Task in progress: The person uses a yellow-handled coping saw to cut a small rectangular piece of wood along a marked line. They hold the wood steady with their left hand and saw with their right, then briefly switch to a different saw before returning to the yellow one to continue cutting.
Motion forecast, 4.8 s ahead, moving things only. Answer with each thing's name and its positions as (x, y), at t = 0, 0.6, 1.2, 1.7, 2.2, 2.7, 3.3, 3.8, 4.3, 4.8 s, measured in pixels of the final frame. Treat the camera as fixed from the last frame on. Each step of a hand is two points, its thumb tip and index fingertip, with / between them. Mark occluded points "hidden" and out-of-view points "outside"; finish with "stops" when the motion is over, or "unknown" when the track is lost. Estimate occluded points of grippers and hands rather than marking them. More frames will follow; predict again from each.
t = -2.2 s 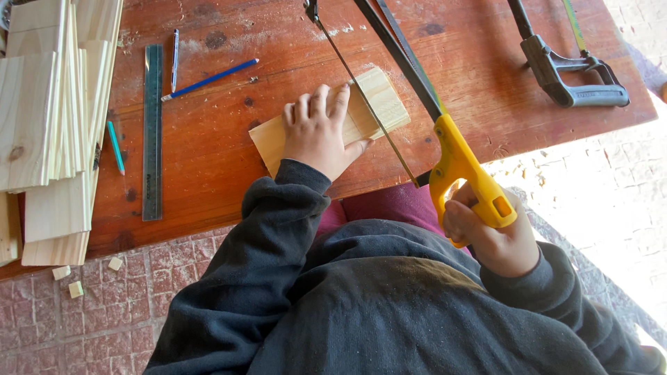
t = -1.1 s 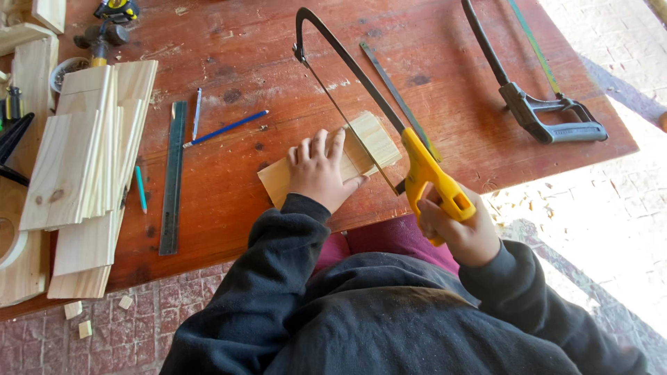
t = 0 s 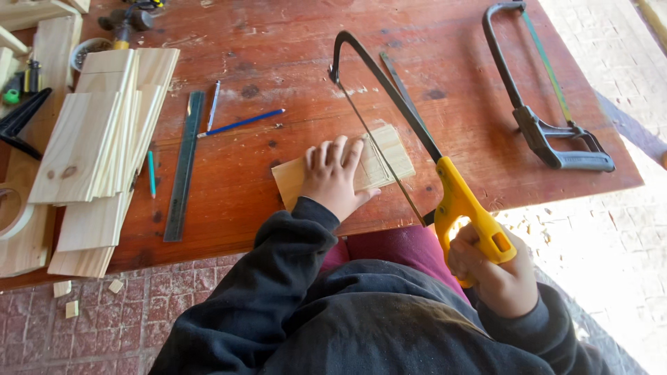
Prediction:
yellow-handled hacksaw: (442, 164) (465, 156) (469, 162) (460, 175) (458, 168) (429, 162) (427, 164) (426, 161) (424, 139) (405, 124)
small rectangular wooden board: (343, 171) (344, 185) (344, 180) (343, 167) (346, 165) (337, 167) stops
left hand: (376, 191)/(357, 141) (395, 198)/(369, 153) (382, 200)/(368, 139) (364, 202)/(378, 140) (371, 196)/(372, 133) (373, 197)/(343, 136) stops
right hand: (457, 242)/(457, 253) (467, 241)/(466, 249) (469, 247)/(468, 253) (465, 258)/(470, 263) (461, 248)/(458, 254) (441, 236)/(441, 243) (440, 239)/(441, 247) (442, 243)/(438, 243) (437, 212)/(438, 221) (414, 191)/(419, 200)

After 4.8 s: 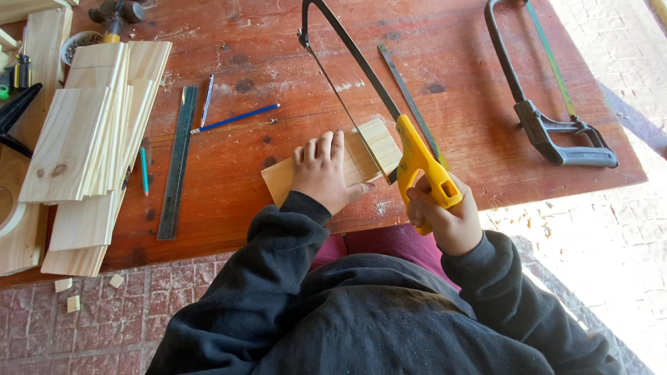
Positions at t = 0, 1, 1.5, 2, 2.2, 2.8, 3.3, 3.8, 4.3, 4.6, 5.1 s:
yellow-handled hacksaw: (402, 122) (423, 150) (399, 114) (425, 155) (421, 151) (411, 124) (402, 118) (404, 120) (398, 133) (393, 134) (402, 137)
right hand: (411, 190)/(416, 199) (430, 225)/(431, 231) (405, 179)/(405, 189) (430, 224)/(428, 233) (426, 225)/(425, 232) (420, 190)/(418, 198) (425, 191)/(423, 171) (424, 197)/(425, 173) (414, 213)/(415, 192) (405, 211)/(405, 204) (412, 213)/(411, 208)

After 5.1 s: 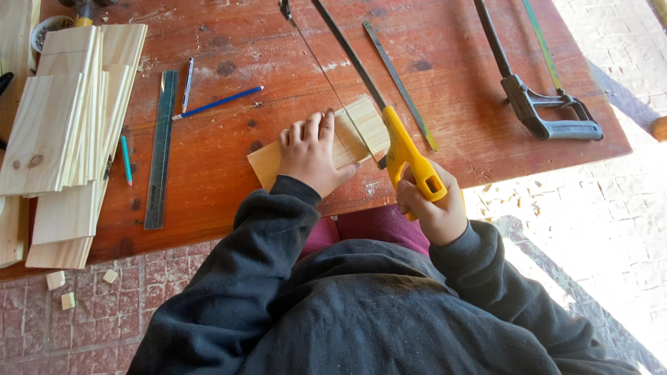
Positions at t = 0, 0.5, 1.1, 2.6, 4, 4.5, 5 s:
yellow-handled hacksaw: (389, 112) (387, 113) (400, 132) (404, 138) (419, 140) (384, 88) (384, 96)
right hand: (401, 189)/(400, 185) (397, 188)/(397, 188) (413, 207)/(414, 207) (426, 220)/(423, 207) (437, 225)/(435, 201) (401, 156)/(407, 157) (396, 165)/(403, 166)

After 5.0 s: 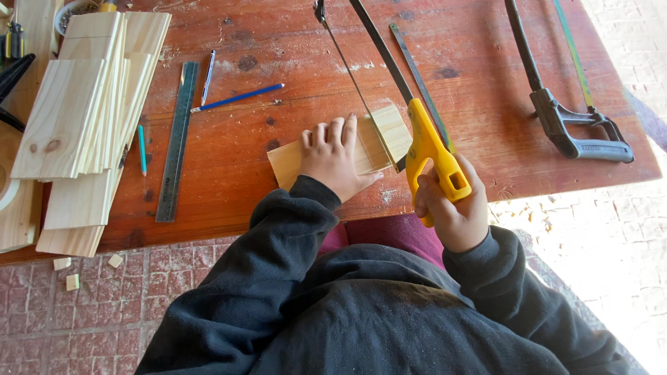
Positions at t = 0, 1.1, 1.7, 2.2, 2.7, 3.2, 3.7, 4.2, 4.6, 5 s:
yellow-handled hacksaw: (415, 106) (434, 114) (437, 157) (422, 103) (429, 131) (440, 136) (425, 113) (437, 139) (426, 145) (437, 162)
right hand: (421, 178)/(428, 180) (440, 186)/(444, 185) (443, 238)/(446, 233) (432, 175)/(436, 176) (432, 204)/(433, 204) (449, 208)/(448, 213) (432, 179)/(434, 182) (441, 212)/(443, 216) (430, 218)/(433, 220) (440, 236)/(442, 237)

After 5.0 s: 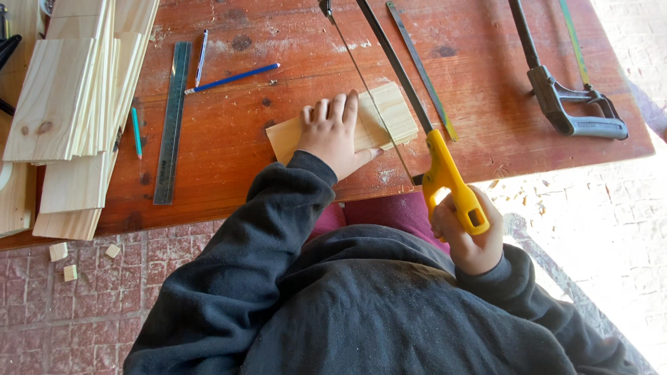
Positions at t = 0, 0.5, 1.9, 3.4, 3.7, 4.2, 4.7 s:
yellow-handled hacksaw: (434, 136) (435, 126) (410, 84) (420, 78) (409, 64) (400, 109) (387, 66)
small rectangular wooden board: (342, 127) (340, 128) (334, 124) (337, 129) (335, 126) (333, 141) (325, 121)
left hand: (375, 156)/(354, 94) (369, 156)/(350, 91) (366, 147)/(339, 88) (370, 156)/(344, 95) (370, 154)/(343, 89) (366, 168)/(338, 102) (363, 143)/(328, 83)
right hand: (437, 210)/(439, 211) (441, 205)/(441, 200) (422, 152)/(423, 157) (430, 149)/(432, 150) (417, 141)/(421, 135) (418, 149)/(419, 146) (419, 125)/(421, 121)

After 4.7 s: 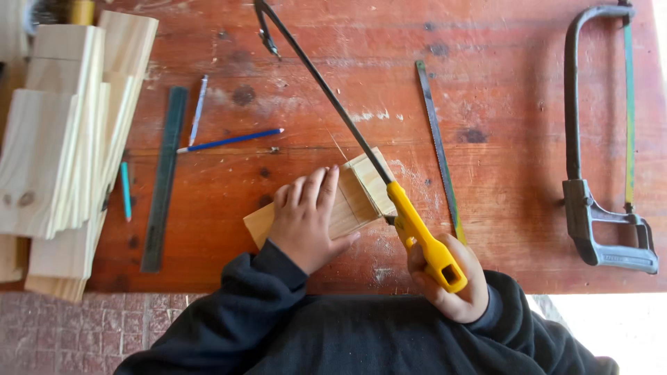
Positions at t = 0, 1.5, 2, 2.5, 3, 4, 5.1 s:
yellow-handled hacksaw: (394, 190) (406, 206) (413, 230) (414, 230) (414, 222) (429, 221) (420, 221)
left hand: (361, 234)/(330, 166) (354, 247)/(337, 174) (349, 245)/(336, 173) (353, 246)/(336, 172) (352, 244)/(336, 172) (358, 247)/(339, 175) (358, 248)/(340, 175)
right hand: (416, 279)/(421, 268) (416, 309)/(419, 288) (416, 319)/(422, 310) (420, 314)/(420, 304) (419, 309)/(424, 306) (433, 323)/(436, 305) (430, 321)/(432, 302)

